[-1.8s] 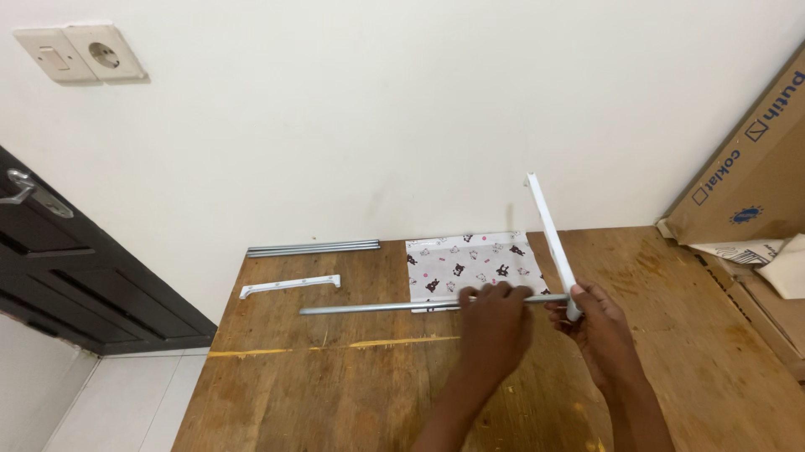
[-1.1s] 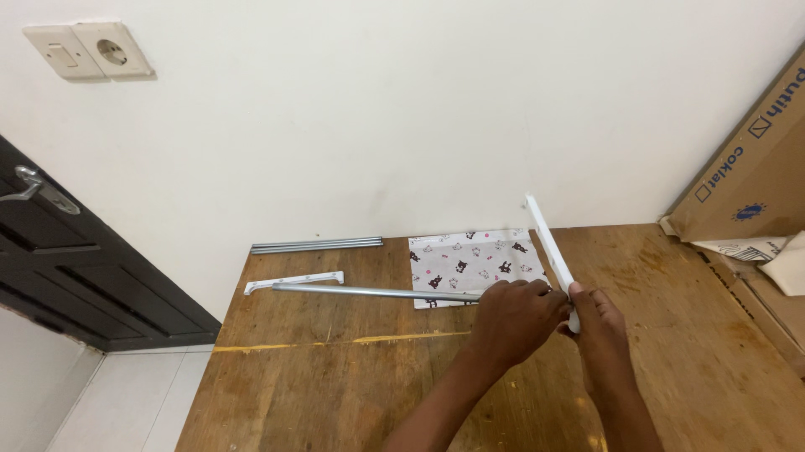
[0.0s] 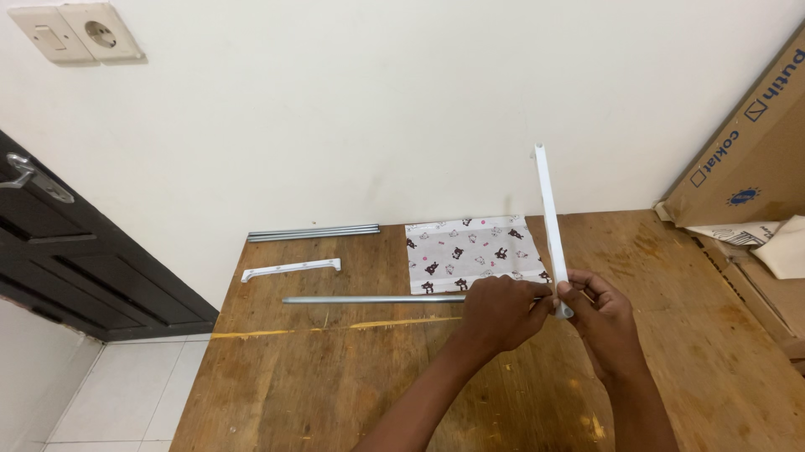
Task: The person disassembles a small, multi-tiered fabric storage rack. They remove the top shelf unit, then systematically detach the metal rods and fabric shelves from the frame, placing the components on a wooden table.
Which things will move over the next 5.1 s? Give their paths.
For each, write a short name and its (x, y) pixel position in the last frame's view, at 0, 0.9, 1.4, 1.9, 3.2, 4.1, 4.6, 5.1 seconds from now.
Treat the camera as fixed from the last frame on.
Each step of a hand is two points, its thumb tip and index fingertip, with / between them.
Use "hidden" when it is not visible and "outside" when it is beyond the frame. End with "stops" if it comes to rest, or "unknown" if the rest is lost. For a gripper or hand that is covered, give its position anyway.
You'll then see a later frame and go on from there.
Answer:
silver metal rod: (418, 299) (420, 313) (403, 288) (492, 256) (368, 242) (308, 246) stops
white plastic bracket: (551, 229) (527, 317) (513, 339) stops
left hand: (553, 298)/(546, 308) (496, 310)/(516, 292) (486, 313)/(511, 306) (414, 256)/(398, 233) (244, 283)/(236, 263) (235, 260)/(239, 256) (232, 254)/(236, 251) (262, 279)/(267, 271)
right hand: (563, 284)/(558, 275) (535, 350)/(544, 349) (539, 315)/(526, 321) (626, 264)/(623, 257) (495, 237)/(486, 227) (381, 247)/(383, 241) (375, 243)/(377, 238) (461, 303)/(467, 294)

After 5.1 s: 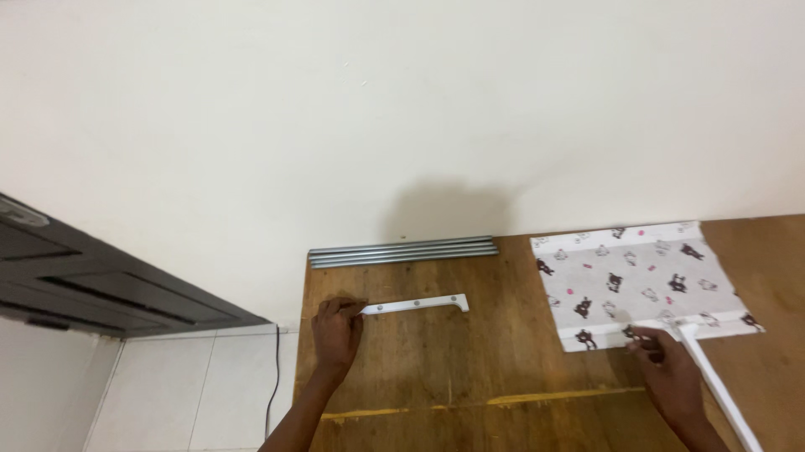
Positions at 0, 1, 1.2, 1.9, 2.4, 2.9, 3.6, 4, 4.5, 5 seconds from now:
white plastic bracket: (718, 387) (718, 387) (718, 387) (779, 403) (771, 424) (551, 364) (415, 327) (411, 332) (412, 323) (451, 342)
white plastic bracket: (400, 305) (423, 309) stops
left hand: (361, 316)/(365, 303) (690, 425)/(668, 372) (703, 420)/(667, 366) (769, 415)/(671, 369) outside/(671, 437) (470, 432)/(451, 409) (351, 347)/(351, 336) (349, 330)/(325, 314) (351, 323)/(341, 306) (381, 343)/(373, 322)
right hand: (634, 347)/(637, 332) (723, 425)/(740, 408) (704, 431)/(718, 421) outside outside (655, 343)/(646, 333) (487, 331)/(491, 325) (477, 327)/(485, 314) (475, 314)/(479, 301) (544, 342)/(542, 325)

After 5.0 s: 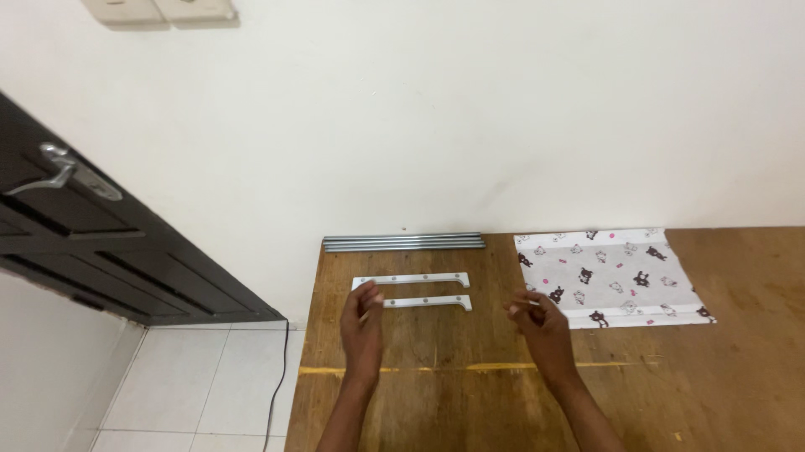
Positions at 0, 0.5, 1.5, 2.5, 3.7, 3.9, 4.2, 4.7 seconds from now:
left hand: (378, 298)/(374, 284) (468, 339)/(434, 301) outside unknown
right hand: (515, 309)/(516, 297) (650, 319)/(648, 260) outside outside outside outside outside outside

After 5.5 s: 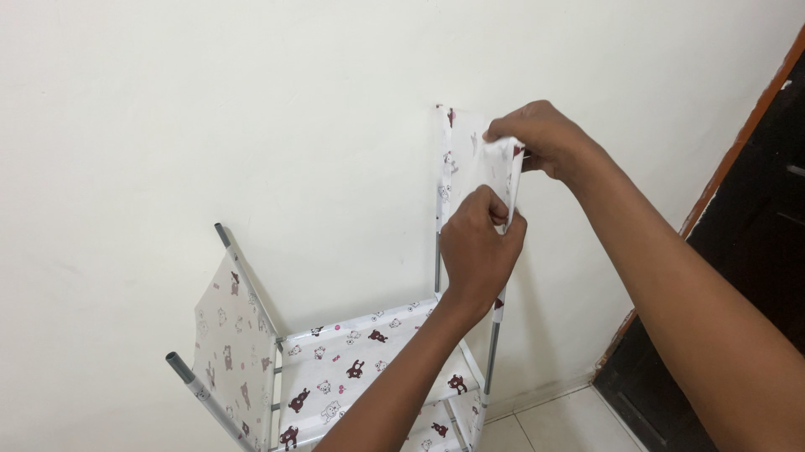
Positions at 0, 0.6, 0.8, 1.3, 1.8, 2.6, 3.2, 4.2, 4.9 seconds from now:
bear-print fabric side panel: (475, 188) (469, 95) (487, 72) (437, 158) (394, 185) (379, 264) (773, 386) hidden hidden
left hand: (514, 212)/(498, 217) (501, 122)/(484, 128) (476, 100)/(461, 111) (416, 106)/(403, 120) (318, 110)/(309, 125) (308, 186)/(311, 188) (644, 370)/(623, 317) outside unknown
right hand: (489, 134)/(494, 142) (503, 51)/(496, 59) (543, 36)/(523, 69) (491, 161)/(466, 174) (478, 152)/(431, 176) (425, 305)/(382, 318) outside unknown

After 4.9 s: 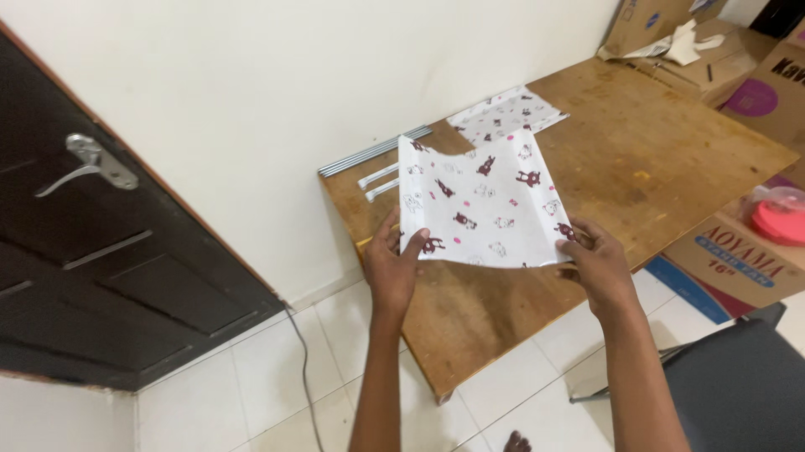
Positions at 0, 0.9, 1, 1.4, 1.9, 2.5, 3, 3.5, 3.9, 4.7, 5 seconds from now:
bear-print fabric side panel: (482, 205) (613, 54) (613, 51) (607, 83) (622, 92) (622, 111) (610, 127) (638, 109) (638, 109) (638, 109) hidden
left hand: (424, 233)/(398, 208) (518, 122)/(500, 113) (520, 121)/(502, 113) (521, 138)/(516, 126) (580, 134)/(580, 127) (564, 160)/(537, 151) (580, 209)/(570, 195) (594, 149)/(575, 138) (581, 46)/(547, 23) (477, 111)/(437, 94) (453, 263)/(403, 290)
right hand: (561, 244)/(564, 219) (625, 135)/(623, 125) (625, 131)/(624, 123) (629, 153)/(626, 142) (598, 163)/(602, 146) (604, 121)/(602, 120) (586, 165)/(586, 142) (588, 156)/(590, 135) (654, 12)/(638, 9) (592, 6)/(517, 21) (496, 119)/(452, 115)

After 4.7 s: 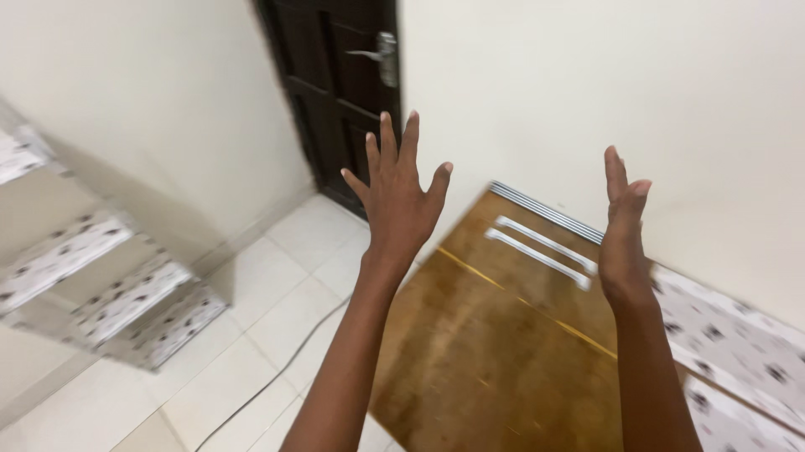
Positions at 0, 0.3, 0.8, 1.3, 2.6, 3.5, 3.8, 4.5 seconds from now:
left hand: (450, 166)/(414, 116) (276, 198)/(230, 165) (118, 238)/(73, 217) (16, 187)/outside outside outside outside outside
right hand: (645, 184)/(612, 152) (414, 166)/(422, 147) (227, 191)/(234, 172) (90, 152)/(96, 142) outside outside outside outside

